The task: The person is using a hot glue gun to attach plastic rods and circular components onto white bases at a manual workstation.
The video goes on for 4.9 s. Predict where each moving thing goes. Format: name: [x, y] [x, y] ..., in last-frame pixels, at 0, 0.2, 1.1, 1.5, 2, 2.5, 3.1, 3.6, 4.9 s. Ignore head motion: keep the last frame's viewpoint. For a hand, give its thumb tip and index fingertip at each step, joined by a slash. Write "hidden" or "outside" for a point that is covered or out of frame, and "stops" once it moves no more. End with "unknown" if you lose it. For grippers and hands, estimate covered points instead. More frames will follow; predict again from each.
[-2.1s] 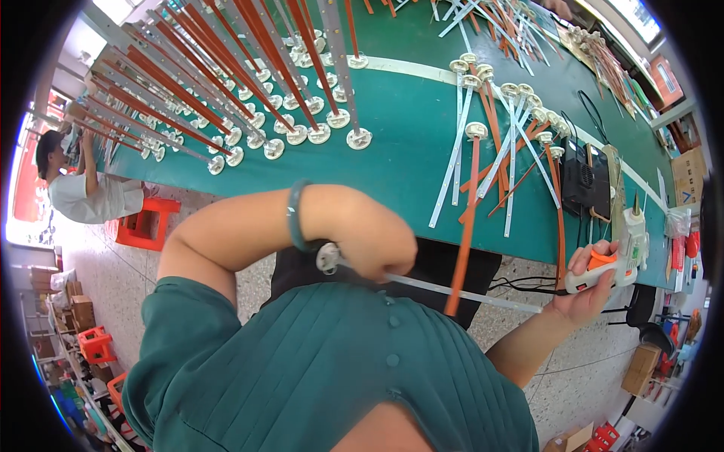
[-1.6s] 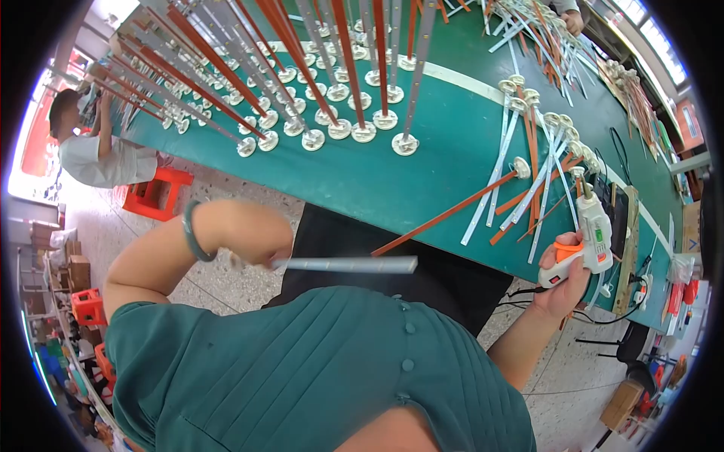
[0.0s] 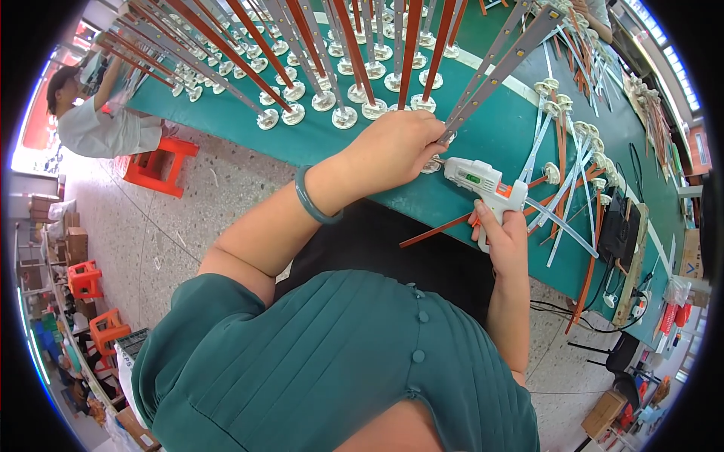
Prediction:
white hot glue gun: [489, 190] [492, 191] [488, 192] [489, 188] [572, 230] [542, 129] [528, 126] stops
orange-backed LED strip on white base: [492, 81] [466, 81] [476, 85] [480, 80] [320, 92] [381, 64] [404, 52] [401, 51] [387, 48]
left hand: [436, 148]/[438, 141] [432, 149]/[436, 142] [430, 157]/[442, 154] [430, 156]/[442, 153] [391, 148]/[409, 142] [367, 142]/[377, 130] [370, 136]/[375, 122] [367, 139]/[373, 129] [366, 129]/[372, 117]
right hand: [478, 204]/[473, 193] [481, 207]/[476, 194] [482, 208]/[478, 197] [484, 203]/[478, 197] [568, 240]/[565, 226] [546, 131]/[541, 124] [469, 159]/[474, 128] [479, 222]/[479, 226] [397, 133]/[397, 127]

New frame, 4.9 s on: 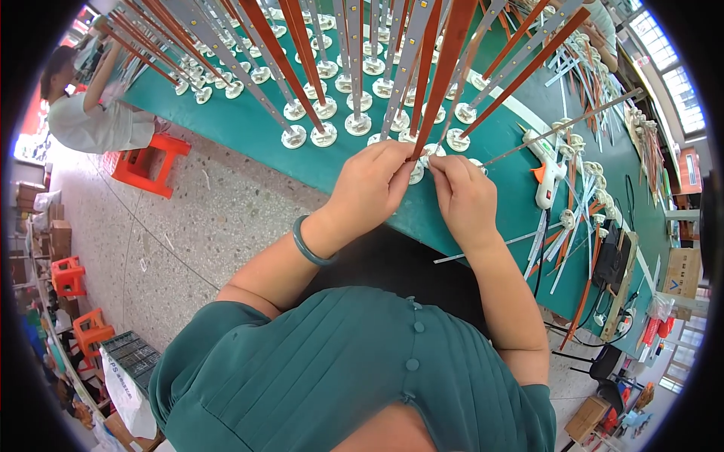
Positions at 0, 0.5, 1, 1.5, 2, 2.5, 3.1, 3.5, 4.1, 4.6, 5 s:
orange-backed LED strip on white base: [441, 81] [468, 88] [449, 90] [488, 118] [464, 113] [436, 107] [405, 131] [404, 135] [411, 135] [411, 133] [399, 131]
orange-backed LED strip on white base: [465, 73] [498, 79] [525, 111] [533, 116] [527, 110] [499, 103] [473, 109] [474, 118] [478, 122] [476, 121] [461, 117]
left hand: [409, 163]/[418, 152] [416, 164]/[422, 153] [426, 177]/[428, 166] [473, 161]/[516, 153] [474, 155]/[517, 139] [459, 145]/[500, 122] [441, 151]/[478, 130] [434, 158]/[477, 136] [434, 170]/[480, 141] [439, 170]/[479, 141] [426, 166]/[469, 142]
right hand: [435, 168]/[437, 163] [449, 151]/[455, 151] [448, 162]/[454, 159] [448, 174]/[458, 167] [429, 174]/[430, 160] [554, 240]/[562, 251] [446, 230]/[444, 210] [403, 211]/[407, 181] [404, 202]/[416, 199] [476, 195]/[489, 203] [456, 196]/[468, 192]

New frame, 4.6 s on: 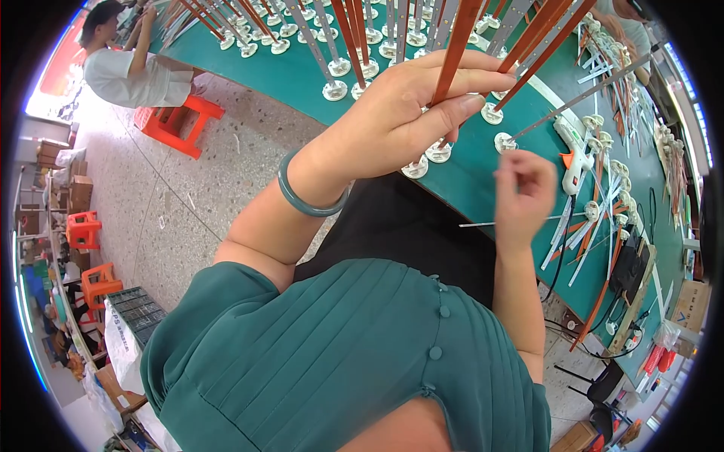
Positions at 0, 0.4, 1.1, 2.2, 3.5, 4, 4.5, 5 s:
orange-backed LED strip on white base: [449, 70] [438, 72] [433, 70] [440, 72] [431, 74] [440, 72] [447, 68] [484, 59]
orange-backed LED strip on white base: [507, 66] [494, 65] [488, 63] [495, 67] [486, 67] [482, 66] [490, 61] [522, 57]
left hand: [473, 103]/[509, 85] [462, 106]/[501, 89] [452, 112]/[490, 96] [449, 117]/[492, 99] [454, 110]/[490, 98] [450, 107]/[486, 94] [456, 102]/[492, 91] [503, 87]/[526, 77]
right hand: [505, 161]/[517, 169] [486, 161]/[498, 157] [611, 203]/[609, 207] [455, 178]/[468, 176] [549, 182]/[564, 164] [465, 169]/[474, 165] [515, 187]/[518, 188] [540, 209]/[540, 210]

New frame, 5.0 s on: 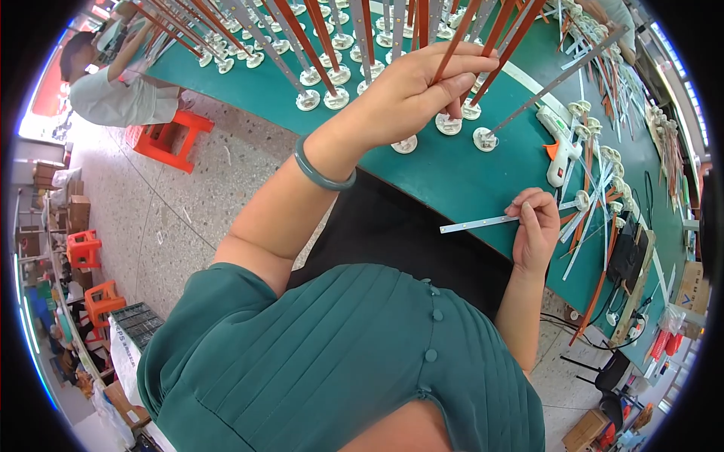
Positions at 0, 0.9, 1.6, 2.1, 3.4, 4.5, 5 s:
orange-backed LED strip on white base: [448, 54] [376, 54] [417, 55] [390, 54] stops
left hand: [470, 82]/[496, 68] [420, 120]/[425, 87] [432, 108]/[435, 75] [390, 130]/[382, 99] [451, 223]/[470, 201] [449, 246]/[440, 238] [395, 229]/[399, 229]
right hand: [525, 204]/[526, 206] [518, 206]/[521, 206] [516, 206]/[519, 205] [516, 204]/[517, 203] [458, 212]/[455, 206] [656, 291]/[657, 282] [503, 119]/[501, 94]

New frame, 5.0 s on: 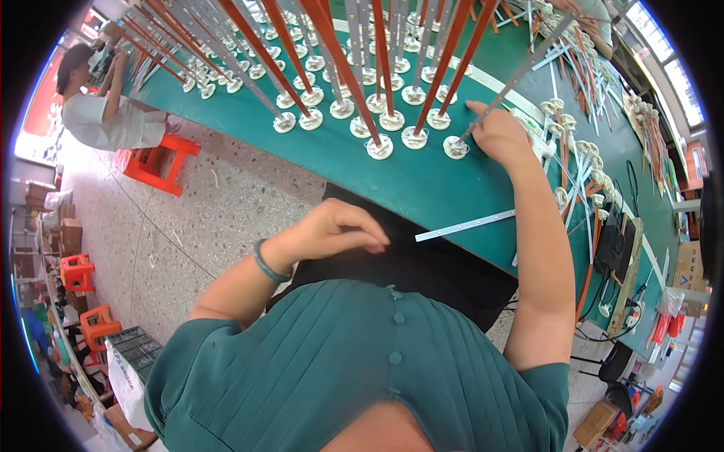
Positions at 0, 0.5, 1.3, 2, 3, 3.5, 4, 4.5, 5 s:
orange-backed LED strip on white base: [345, 72] [345, 72] [354, 69] [398, 106] [185, 117] [228, 57] [237, 62] hidden hidden
left hand: [371, 241]/[375, 241] [264, 257]/[254, 258] [378, 135]/[368, 133] [401, 177]/[389, 172] [253, 139]/[250, 137] [253, 82]/[251, 81] [259, 89]/[255, 81] [405, 214]/[417, 187] [376, 219]/[385, 212]
right hand: [474, 124]/[470, 100] [485, 237]/[503, 242] [423, 228]/[425, 224] [418, 197]/[415, 187] [458, 197]/[452, 195] [459, 197]/[454, 194] [459, 198]/[454, 195] [453, 209]/[443, 196] [419, 231]/[401, 201]

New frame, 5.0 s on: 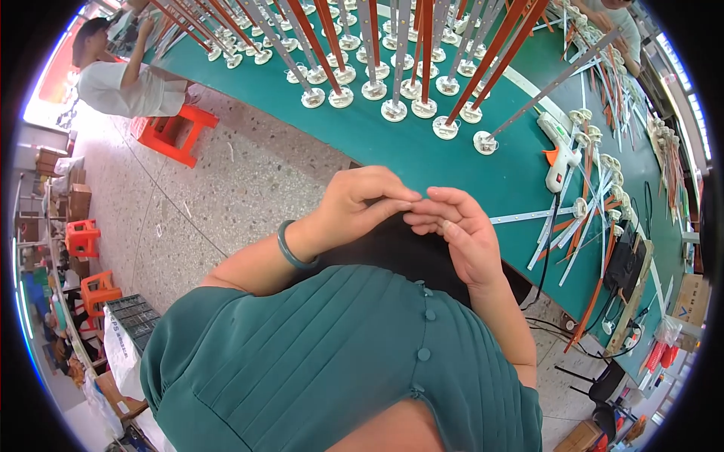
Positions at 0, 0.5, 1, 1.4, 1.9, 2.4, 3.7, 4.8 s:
white hot glue gun: [561, 153] [561, 153] [561, 153] [561, 153] [561, 153] [561, 153] [659, 271] [556, 251]
orange-backed LED strip on white base: [550, 88] [550, 85] [573, 188] [581, 151] [516, 44] hidden hidden hidden
orange-backed LED strip on white base: [511, 218] [511, 218] [511, 218] [511, 218] [511, 218] [511, 218] [511, 218] [591, 146]
left hand: [403, 204]/[413, 198] [284, 200]/[276, 198] [427, 191]/[443, 121] [424, 230]/[407, 222] [399, 230]/[384, 223] [377, 217]/[355, 212] [482, 193]/[507, 195] [529, 183]/[531, 176]
right hand: [446, 222]/[430, 190] [506, 128]/[515, 113] [524, 175]/[521, 177] [584, 141]/[579, 144] [508, 57]/[514, 60] [548, 128]/[553, 110] [631, 256]/[638, 242] [527, 258]/[527, 242]

